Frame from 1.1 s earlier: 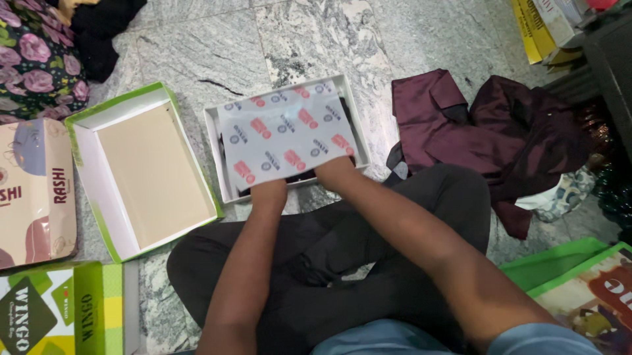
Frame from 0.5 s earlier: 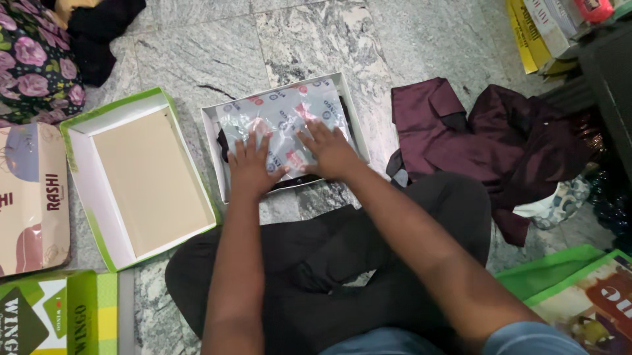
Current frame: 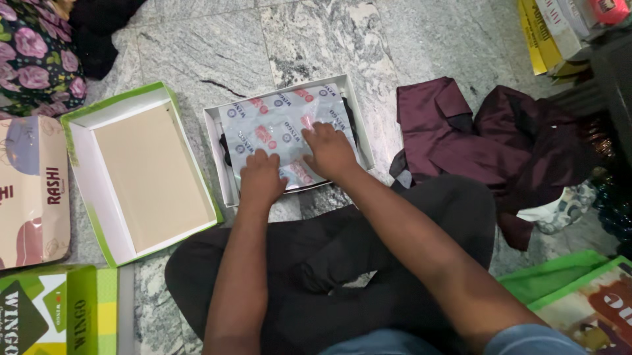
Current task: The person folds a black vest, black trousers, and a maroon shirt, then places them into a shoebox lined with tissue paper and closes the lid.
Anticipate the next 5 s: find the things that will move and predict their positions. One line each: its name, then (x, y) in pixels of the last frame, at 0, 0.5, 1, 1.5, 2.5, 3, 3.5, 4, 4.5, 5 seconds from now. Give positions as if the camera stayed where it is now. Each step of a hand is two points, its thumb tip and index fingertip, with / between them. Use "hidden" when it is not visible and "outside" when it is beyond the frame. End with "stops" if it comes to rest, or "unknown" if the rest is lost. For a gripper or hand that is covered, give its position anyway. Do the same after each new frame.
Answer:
printed wrapping sheet: (287, 135) (288, 139) (285, 130) (283, 133) (278, 148) (278, 148) (278, 148) (278, 148) hidden hidden
green S.P Dresses box lid: (142, 175) (142, 175) (142, 175) (142, 175) (141, 169) (102, 159) (187, 59) (286, 99) (289, 133) (287, 138)
left hand: (285, 184)/(275, 165) (287, 211)/(279, 191) (271, 177)/(271, 177) (269, 173)/(249, 165) (134, 193)/(137, 195) (89, 206)/(90, 203) (111, 168)/(120, 161) (201, 164)/(206, 158) (219, 186)/(217, 183) (219, 177)/(209, 185)
right hand: (306, 162)/(307, 138) (305, 185)/(314, 179) (311, 174)/(305, 172) (312, 157)/(328, 142) (180, 243)/(180, 234) (157, 209)/(153, 198) (345, 60)/(326, 41) (377, 88)/(361, 95) (360, 119)/(361, 131) (344, 139)/(368, 136)

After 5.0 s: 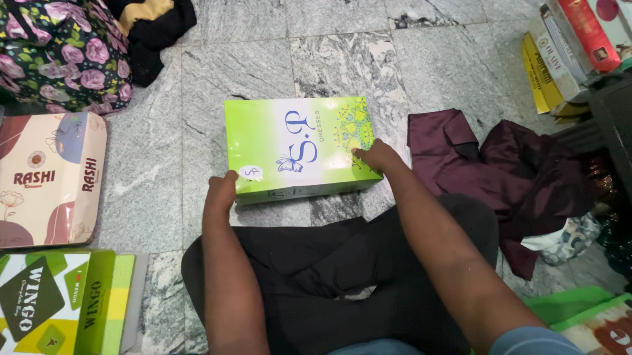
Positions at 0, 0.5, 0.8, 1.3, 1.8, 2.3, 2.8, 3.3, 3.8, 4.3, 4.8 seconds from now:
green S.P Dresses box lid: (301, 146) (299, 144) (298, 143) (304, 143) (296, 152) (295, 153) (304, 125) (303, 86) (230, 141) (42, 287) outside
left hand: (235, 172)/(225, 180) (236, 172)/(242, 181) (241, 170)/(217, 157) (295, 145)/(276, 125) (232, 151)/(231, 165) (227, 153)/(242, 154) (228, 140)/(244, 133) (235, 153)/(238, 143) (149, 173)/(156, 150) outside outside
right hand: (354, 152)/(376, 153) (350, 154)/(382, 140) (345, 150)/(378, 125) (315, 145)/(323, 121) (344, 134)/(366, 117) (366, 129)/(355, 127) (425, 112)/(391, 111) (336, 118)/(341, 100) (286, 128)/(273, 114) (36, 232)/(11, 223) outside

